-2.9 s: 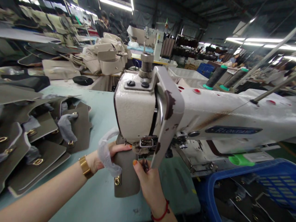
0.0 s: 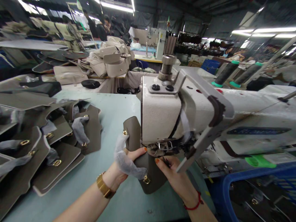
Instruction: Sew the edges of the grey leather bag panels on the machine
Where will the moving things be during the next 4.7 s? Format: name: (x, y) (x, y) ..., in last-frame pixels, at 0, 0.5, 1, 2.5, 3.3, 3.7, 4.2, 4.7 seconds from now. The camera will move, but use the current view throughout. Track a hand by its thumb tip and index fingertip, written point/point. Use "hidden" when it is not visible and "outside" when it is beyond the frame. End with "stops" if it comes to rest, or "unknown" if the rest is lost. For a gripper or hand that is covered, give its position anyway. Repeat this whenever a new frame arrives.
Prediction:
grey leather panel with wrapped handle: (141, 157) (140, 158) (131, 154) hidden (129, 148) (129, 147) (124, 152) (125, 155)
small metal thread snips: (166, 162) (160, 164) (160, 166) (162, 173) (156, 184) (156, 184) (158, 184) (166, 169)
right hand: (157, 158)/(164, 172) (152, 160)/(155, 172) (149, 161)/(145, 175) (152, 166)/(148, 178) (149, 179)/(145, 191) (149, 179)/(145, 191) (149, 178)/(151, 194) (158, 161)/(152, 171)

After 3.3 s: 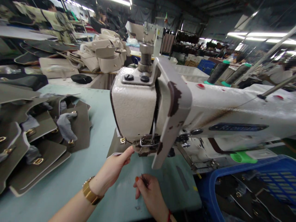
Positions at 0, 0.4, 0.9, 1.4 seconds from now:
grey leather panel with wrapped handle: (118, 145) (118, 144) (113, 149) (114, 152)
small metal thread snips: (145, 181) (145, 181) (147, 180) (154, 166)
left hand: (135, 147)/(124, 160) (135, 147)/(129, 160) (141, 160)/(136, 152) (104, 179)/(102, 165)
right hand: (137, 176)/(133, 188) (138, 176)/(133, 188) (138, 175)/(138, 190) (146, 158)/(140, 168)

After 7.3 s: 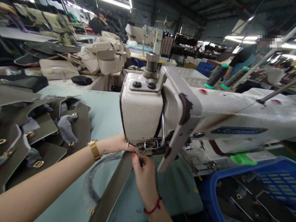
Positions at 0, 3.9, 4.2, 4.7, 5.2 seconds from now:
grey leather panel with wrapped handle: (113, 185) (132, 132) stops
small metal thread snips: (141, 161) hidden (115, 193) (120, 183) (124, 183)
grey leather panel with wrapped handle: hidden hidden outside (90, 202) (98, 197)

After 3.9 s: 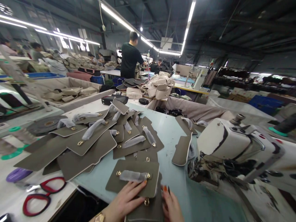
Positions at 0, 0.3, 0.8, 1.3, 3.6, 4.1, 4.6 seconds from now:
small metal thread snips: hidden (172, 198) (174, 192) (178, 195) hidden hidden outside
grey leather panel with wrapped handle: (133, 178) (138, 179) (137, 183) stops
grey leather panel with wrapped handle: (81, 162) (81, 162) (88, 169) (115, 152) (118, 154) stops
grey leather panel with wrapped handle: hidden (154, 204) (156, 193) (161, 193) (161, 204) (184, 192) (184, 192)
left hand: (135, 200)/(145, 195) (138, 206)/(152, 198) (97, 176)/(101, 160) (113, 143)/(114, 138) (182, 220)/(192, 207) outside unknown

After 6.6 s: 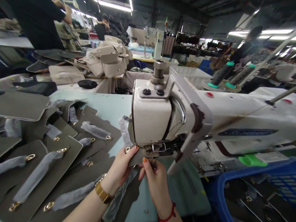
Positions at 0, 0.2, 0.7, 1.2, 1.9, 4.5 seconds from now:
small metal thread snips: (153, 165) (155, 163) (155, 164) (155, 163) (152, 173) (134, 153)
grey leather panel with wrapped handle: (132, 148) (133, 148) (135, 151) (135, 151) hidden (36, 150)
right hand: (145, 157)/(142, 175) (147, 155)/(143, 174) (147, 156)/(141, 175) (147, 155)/(142, 175) (144, 164)/(137, 178) (134, 158)/(136, 152)

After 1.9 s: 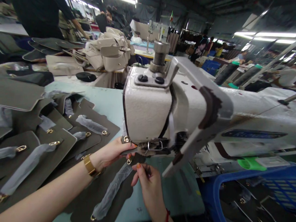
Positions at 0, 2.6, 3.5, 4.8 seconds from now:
small metal thread snips: (148, 171) (129, 151) (151, 171) hidden
grey leather panel with wrapped handle: hidden (22, 141) (108, 164) (100, 162)
right hand: (139, 162)/(132, 176) (130, 155)/(131, 150) (147, 167)/(143, 165) (144, 159)/(138, 169)

